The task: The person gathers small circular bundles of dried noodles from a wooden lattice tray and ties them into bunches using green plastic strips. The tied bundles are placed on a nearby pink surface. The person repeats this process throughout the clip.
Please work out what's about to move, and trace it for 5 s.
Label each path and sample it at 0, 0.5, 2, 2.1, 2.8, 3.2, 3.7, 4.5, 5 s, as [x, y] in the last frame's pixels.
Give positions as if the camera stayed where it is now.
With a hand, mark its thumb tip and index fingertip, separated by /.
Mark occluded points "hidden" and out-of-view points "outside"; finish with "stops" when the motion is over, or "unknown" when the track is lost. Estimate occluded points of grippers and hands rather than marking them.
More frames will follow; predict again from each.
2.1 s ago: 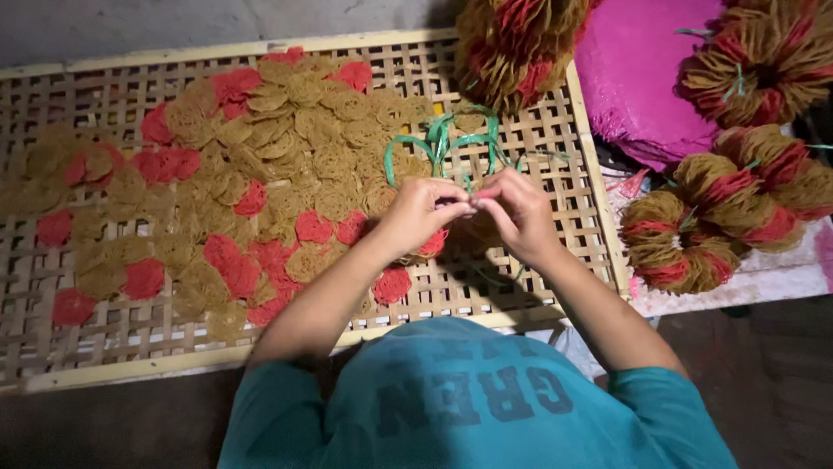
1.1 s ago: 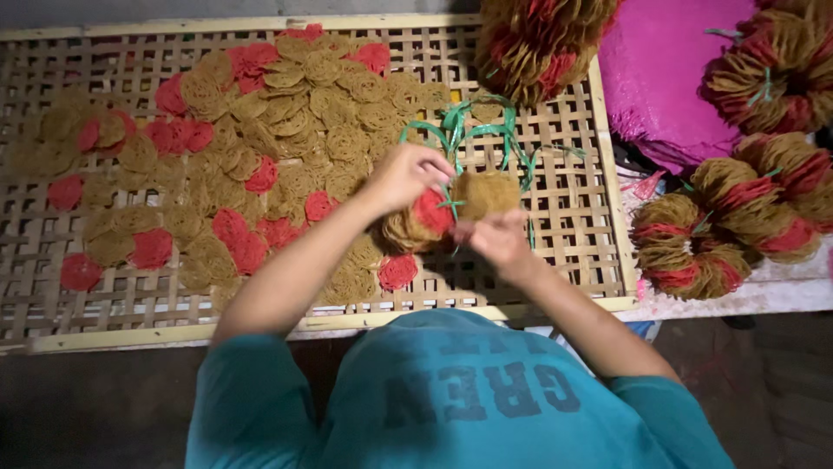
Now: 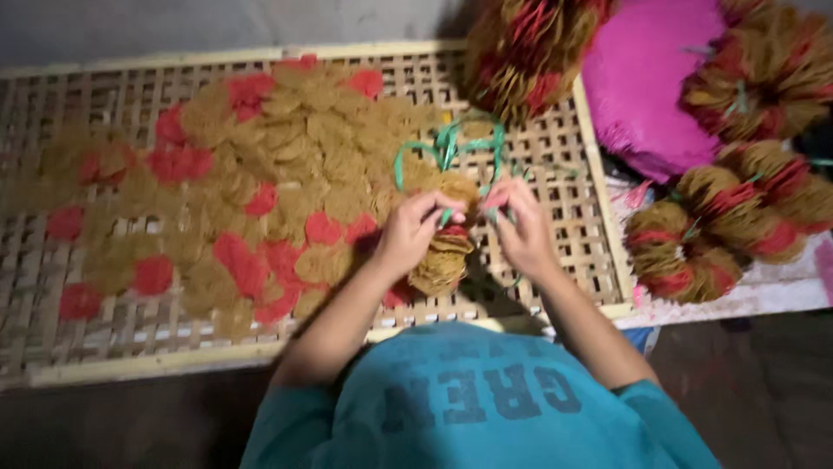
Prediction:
tied ring of brown and red noodles: [442, 234] [439, 247] [441, 226] [447, 234] [439, 265] [426, 248] [425, 242] [440, 245] [479, 221]
left hand: [445, 209]/[460, 206] [455, 212]/[460, 204] [392, 217]/[384, 209] [385, 218]/[384, 209] [391, 224]/[436, 222] [381, 231]/[421, 216] [348, 221]/[398, 213] [394, 205]/[436, 209] [507, 217]/[491, 168]
right hand: [491, 215]/[489, 213] [467, 220]/[466, 204] [490, 229]/[494, 232] [492, 233]/[496, 231] [473, 273]/[468, 248] [451, 279]/[451, 267] [486, 240]/[484, 207] [472, 230]/[503, 173] [545, 232]/[495, 214]

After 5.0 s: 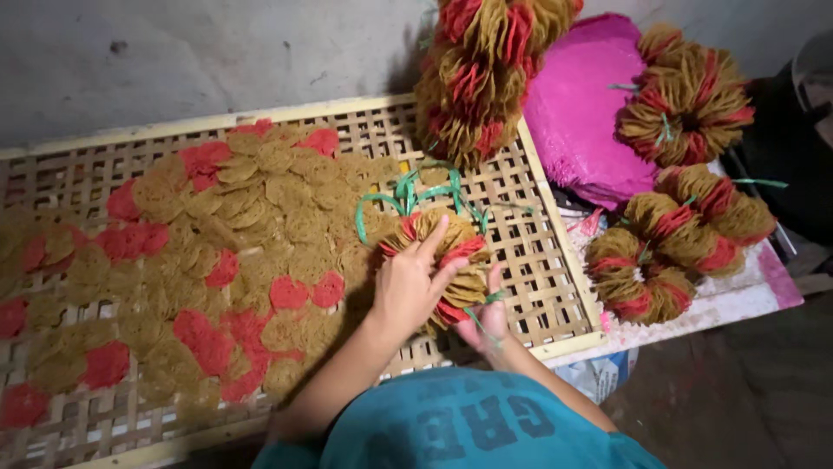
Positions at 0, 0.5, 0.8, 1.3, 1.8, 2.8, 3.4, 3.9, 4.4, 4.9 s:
tied ring of brown and red noodles: [440, 264] [472, 268] [485, 260] outside [501, 3] hidden hidden hidden hidden hidden
long green plastic strip: hidden hidden hidden [440, 206] [440, 206] [360, 287] [249, 267] [257, 263] [317, 281] [340, 286]
left hand: [463, 260]/[443, 216] [401, 246]/[429, 243] [398, 231]/[434, 230] [354, 241]/[378, 231] [343, 268]/[332, 252] [374, 294]/[365, 260] [123, 306]/[137, 286] [306, 326]/[316, 312] [348, 324]/[347, 323] [354, 328]/[350, 328]
right hand: [503, 267]/[455, 255] [513, 252]/[485, 248] [488, 259]/[459, 262] outside outside [393, 286]/[389, 300] [401, 219]/[391, 214] [335, 300]/[330, 286] [356, 328]/[359, 325] [357, 329]/[357, 323]

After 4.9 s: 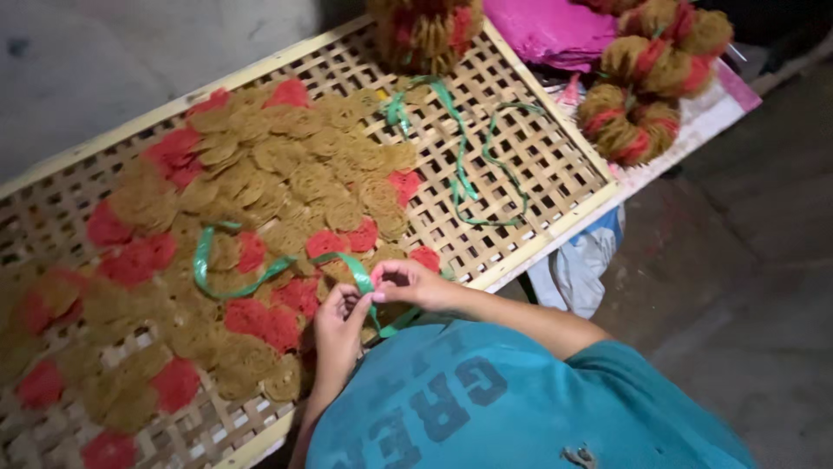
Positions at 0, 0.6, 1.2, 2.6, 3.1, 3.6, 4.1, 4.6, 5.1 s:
long green plastic strip: [345, 261] [340, 266] [333, 262] hidden hidden hidden [364, 226] stops
tied ring of brown and red noodles: hidden hidden hidden outside outside outside [546, 7] stops
left hand: [369, 297]/[365, 298] [375, 299]/[368, 301] [371, 289]/[366, 291] outside outside outside outside [539, 80]/[530, 67] [519, 156]/[511, 145]
right hand: [375, 297]/[371, 291] [385, 296]/[376, 285] [439, 205]/[434, 204] outside outside outside outside [724, 46]/outside [647, 92]/[620, 54]

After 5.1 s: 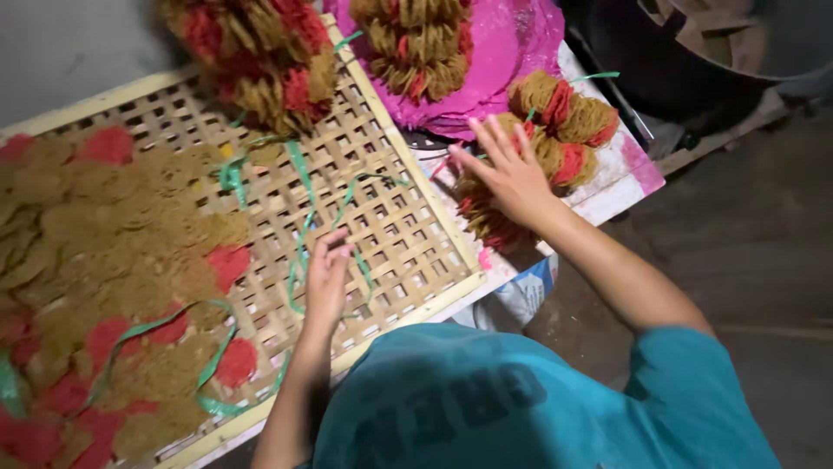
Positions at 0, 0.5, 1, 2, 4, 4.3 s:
long green plastic strip: [182, 313] [182, 313] [182, 313] [182, 313] outside [47, 432]
tangle of green plastic strips: [280, 189] [280, 189] [280, 189] [280, 189] [60, 309] outside
left hand: [346, 251]/[346, 234] [199, 420]/[201, 399] [170, 416]/[175, 397] [144, 418]/[98, 401] outside outside
right hand: [502, 185]/[457, 149] [397, 101]/[408, 52] [292, 13]/outside [233, 200]/[229, 159] [66, 257]/[90, 242] outside

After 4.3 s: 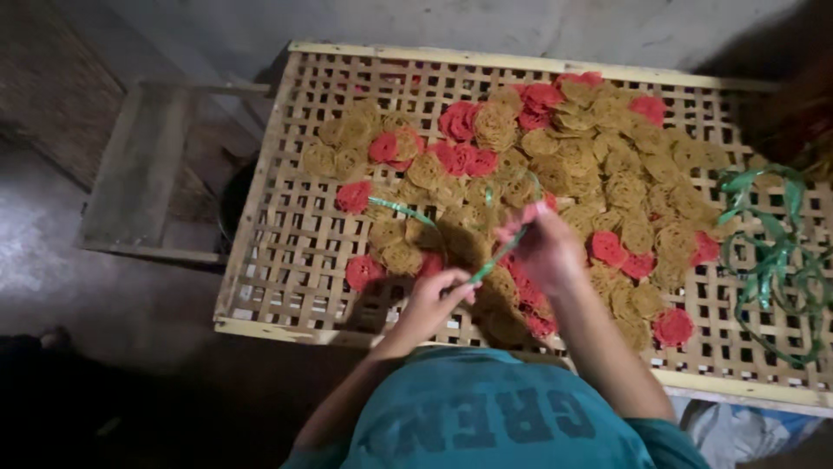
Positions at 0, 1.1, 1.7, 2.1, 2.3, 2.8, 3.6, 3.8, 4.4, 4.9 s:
long green plastic strip: [479, 274] [554, 287] [576, 305] [595, 315] [568, 307] [573, 304] [549, 269] [555, 271] [574, 290] [594, 302]
left hand: [468, 285]/[472, 285] [459, 270]/[452, 277] [477, 285]/[482, 290] [458, 246]/[471, 259] [448, 237]/[461, 243] [467, 236]/[476, 233] [461, 235]/[465, 233] [453, 231]/[455, 224] [467, 236]/[463, 233] [460, 236]/[461, 227]
right hand: [544, 207]/[529, 219] [784, 235]/[824, 232] [478, 286]/[476, 269] [493, 226]/[492, 225] [476, 235]/[477, 230] [480, 250]/[476, 230] [459, 262]/[454, 250] [469, 249]/[463, 236] [478, 232]/[474, 228] [473, 240]/[479, 226]

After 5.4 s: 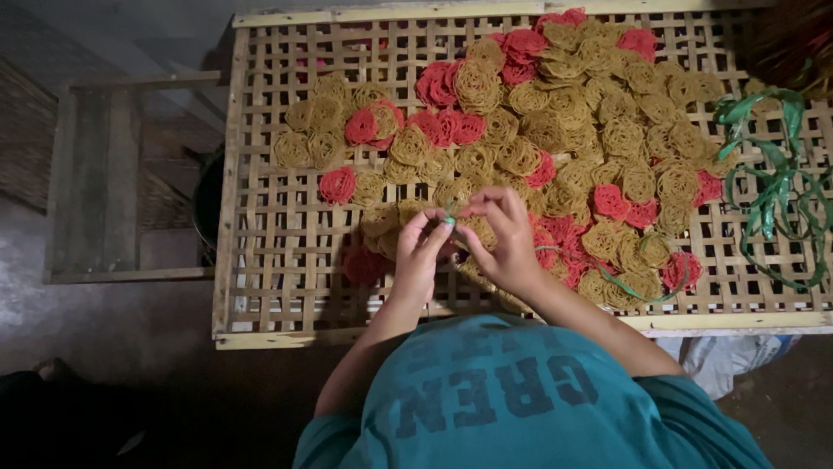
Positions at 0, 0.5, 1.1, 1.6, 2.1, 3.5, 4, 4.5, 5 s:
long green plastic strip: [566, 257] [593, 269] [593, 272] [465, 221] [467, 215] [482, 222] [462, 219] [519, 282] hidden
left hand: [448, 226]/[448, 220] [449, 231]/[451, 225] [464, 239]/[467, 228] [460, 238]/[469, 239] [455, 235]/[466, 232] [463, 248]/[472, 249] [463, 236]/[473, 234] [493, 252]/[502, 245] [435, 216]/[415, 196]
right hand: [463, 227]/[469, 215] [469, 231]/[475, 218] [470, 227]/[473, 223] [486, 192]/[484, 192] [497, 194]/[475, 182] [515, 163]/[507, 165] [491, 209]/[468, 200] [530, 201]/[510, 220] unknown

